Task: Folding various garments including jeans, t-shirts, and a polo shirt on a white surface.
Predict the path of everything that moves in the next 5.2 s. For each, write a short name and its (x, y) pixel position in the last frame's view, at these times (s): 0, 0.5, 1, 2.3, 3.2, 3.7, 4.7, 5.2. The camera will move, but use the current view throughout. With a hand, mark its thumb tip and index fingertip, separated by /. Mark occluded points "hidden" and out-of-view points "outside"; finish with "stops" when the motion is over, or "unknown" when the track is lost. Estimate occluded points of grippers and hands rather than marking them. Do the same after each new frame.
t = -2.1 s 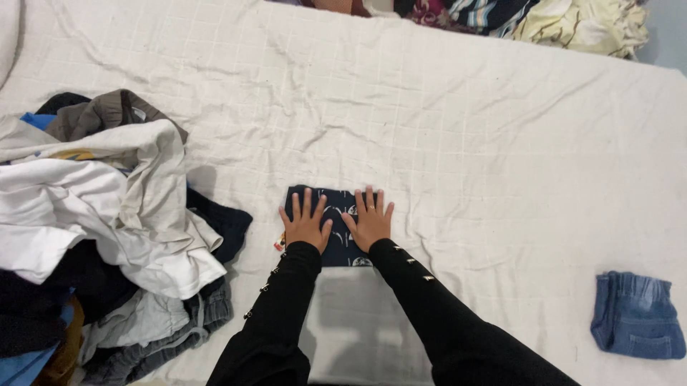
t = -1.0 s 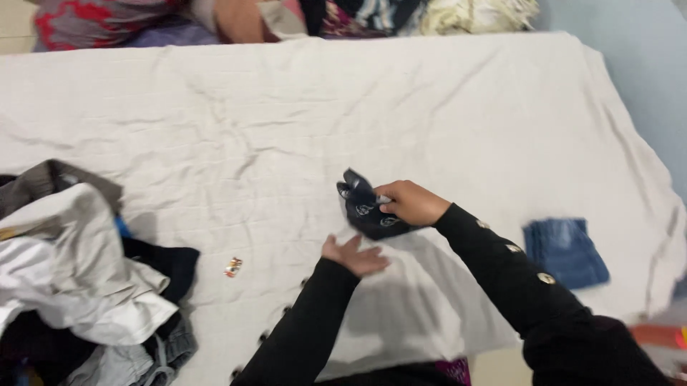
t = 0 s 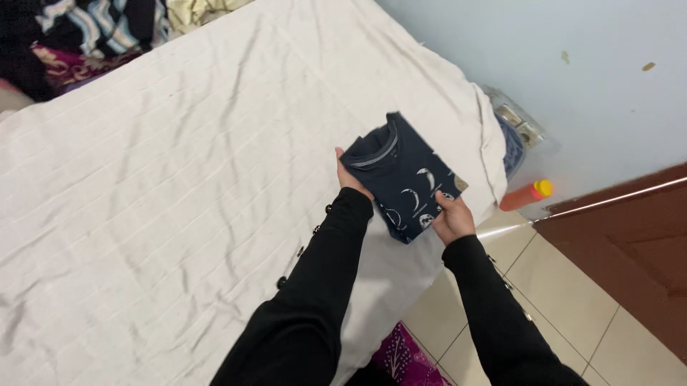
navy moon-print t-shirt: (404, 180) (415, 191) (416, 191) hidden (371, 224) stops
pale grey palm-print vacation t-shirt: outside outside outside outside (15, 327) (76, 350) (133, 290) (140, 222)
left hand: (335, 148)/(367, 138) (380, 177)/(379, 174) (370, 175)/(355, 176) outside outside outside (81, 278)/(67, 234) (121, 272)/(118, 275)
right hand: (439, 191)/(435, 178) (445, 197)/(445, 186) (440, 199)/(439, 206) outside outside outside outside outside

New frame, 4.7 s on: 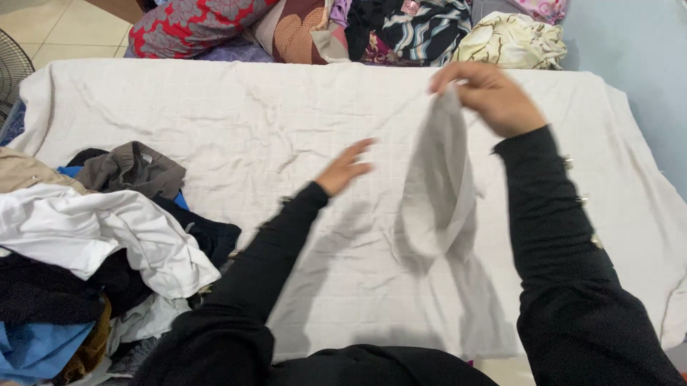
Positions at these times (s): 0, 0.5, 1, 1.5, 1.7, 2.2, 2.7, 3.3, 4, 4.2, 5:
pale grey palm-print vacation t-shirt: (438, 182) (397, 159) (338, 107) (390, 252) (387, 249) (384, 287) (389, 274) (372, 158) (363, 217) (359, 222) (360, 228)
left hand: (371, 166)/(372, 141) (335, 185)/(329, 186) (234, 112)/(233, 86) (370, 308)/(374, 303) (331, 231)/(301, 214) (319, 242)/(313, 241) (346, 211)/(335, 206) (295, 174)/(290, 164) (301, 235)/(293, 239) (303, 249)/(294, 253) (296, 278)/(291, 276)
right hand: (447, 94)/(439, 97) (445, 97)/(453, 94) (452, 67)/(442, 47) (468, 243)/(474, 241) (458, 247)/(468, 247) (473, 252)/(477, 254) (472, 233)/(478, 230) (467, 173)/(458, 160) (436, 218)/(439, 217) (426, 231)/(437, 230) (438, 229)/(444, 233)

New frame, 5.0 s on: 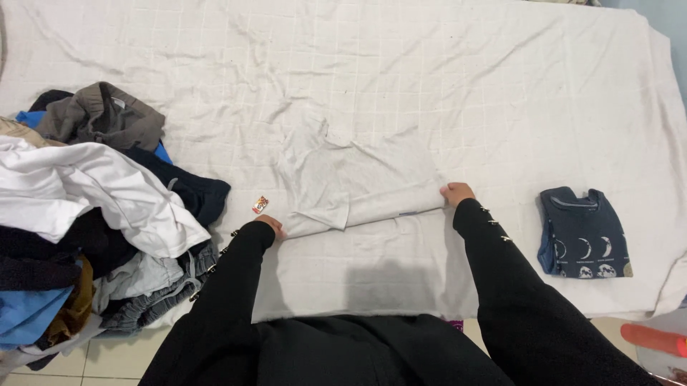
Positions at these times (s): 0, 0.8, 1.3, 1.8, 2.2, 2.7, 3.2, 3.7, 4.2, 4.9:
pale grey palm-print vacation t-shirt: (356, 184) (366, 189) (359, 189) (359, 191) (357, 200) (350, 189) (350, 184) (355, 187) (352, 185) (354, 203)
left hand: (288, 234)/(283, 232) (324, 217)/(325, 232) (300, 222)/(287, 229) (302, 236)/(290, 233) (286, 206)/(275, 209) (274, 164)/(277, 165) (312, 206)/(303, 190) (300, 196)/(290, 198) (286, 165)/(281, 156) (290, 200)/(282, 201)
right hand: (440, 187)/(445, 192) (341, 207)/(353, 207) (399, 183)/(398, 176) (430, 197)/(437, 200) (437, 189)/(443, 185) (410, 142)/(409, 138) (342, 195)/(330, 177) (318, 185)/(322, 177) (410, 145)/(409, 139) (421, 189)/(420, 185)

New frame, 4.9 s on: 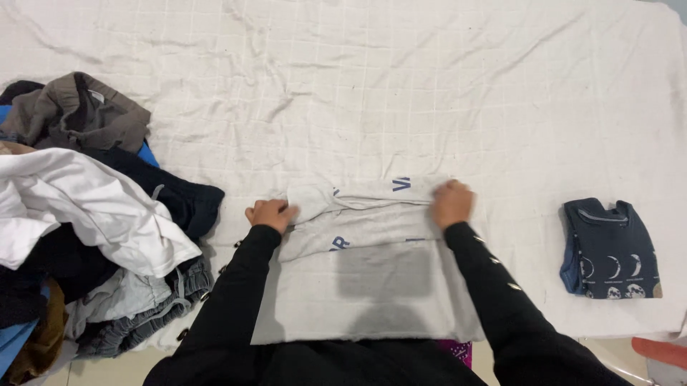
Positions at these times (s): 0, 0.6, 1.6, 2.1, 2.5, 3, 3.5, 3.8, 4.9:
pale grey palm-print vacation t-shirt: (365, 214) (366, 217) (369, 226) (340, 222) (330, 229) (317, 231) (318, 230) (329, 227) (417, 200)
left hand: (297, 211)/(287, 211) (301, 226)/(299, 228) (380, 225)/(374, 198) (340, 183)/(372, 181) (328, 217)/(322, 189) (284, 236)/(277, 206) (326, 228)/(311, 203) (321, 226)/(309, 202) (353, 152)/(398, 147)
right hand: (436, 200)/(435, 196) (334, 208)/(337, 197) (430, 205)/(450, 205) (375, 197)/(375, 184) (345, 211)/(347, 187) (313, 232)/(313, 207) (324, 230)/(321, 205) (348, 207)/(368, 190) (421, 265)/(471, 223)

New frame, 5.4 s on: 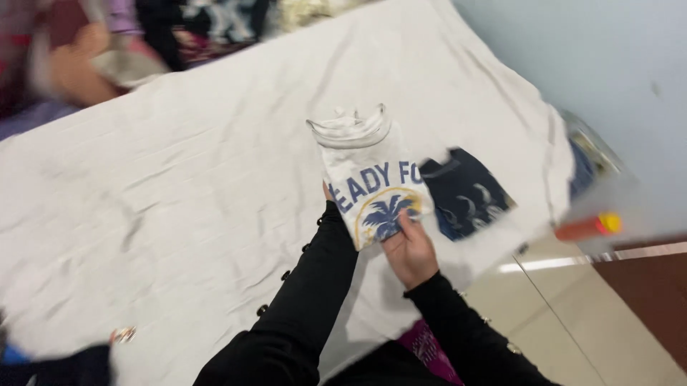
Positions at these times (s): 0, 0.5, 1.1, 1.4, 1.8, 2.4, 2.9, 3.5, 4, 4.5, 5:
pale grey palm-print vacation t-shirt: (371, 180) (475, 169) (476, 187) stops
white t-shirt with black and orange lettering: outside outside outside outside outside outside outside (204, 248) (241, 222) (202, 214) (183, 195)
left hand: (328, 167)/(347, 156) (410, 134)/(435, 130) (428, 174)/(427, 173) (403, 186)/(404, 186) (270, 223)/(277, 221) (53, 355)/(61, 344) outside (213, 280)/(183, 259) (208, 282)/(176, 254) outside (154, 195)/(147, 182)
right hand: (417, 209)/(397, 191) (499, 197)/(497, 184) (499, 209)/(498, 201) (498, 214)/(534, 223) (380, 182)/(399, 163) outside outside (208, 207)/(218, 176) (250, 240)/(242, 225) (226, 149)/(209, 154) (209, 45)/(188, 38)

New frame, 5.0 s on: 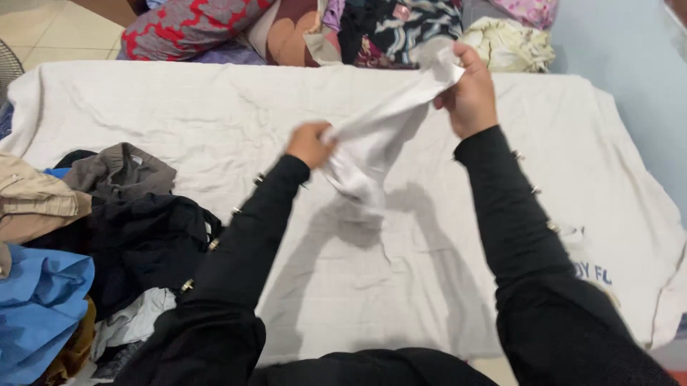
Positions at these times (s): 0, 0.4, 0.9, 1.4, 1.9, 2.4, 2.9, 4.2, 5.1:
white t-shirt with black and orange lettering: (378, 145) (376, 146) (366, 178) (366, 173) (357, 135) (336, 74) (357, 238) (360, 258) (367, 264)
left hand: (336, 143)/(334, 133) (340, 92)/(342, 101) (371, 92)/(380, 98) (385, 116)/(388, 117) (273, 85)/(280, 79) (207, 28)/(206, 14) (299, 308)/(307, 307) (265, 197)/(258, 196) (327, 200)/(310, 180)
right hand: (452, 58)/(439, 49) (444, 68)/(441, 61) (385, 123)/(360, 86) (375, 147)/(369, 97) (440, 117)/(437, 111) (462, 44)/(451, 34) (454, 265)/(450, 266) (420, 190)/(431, 191) (409, 198)/(413, 180)

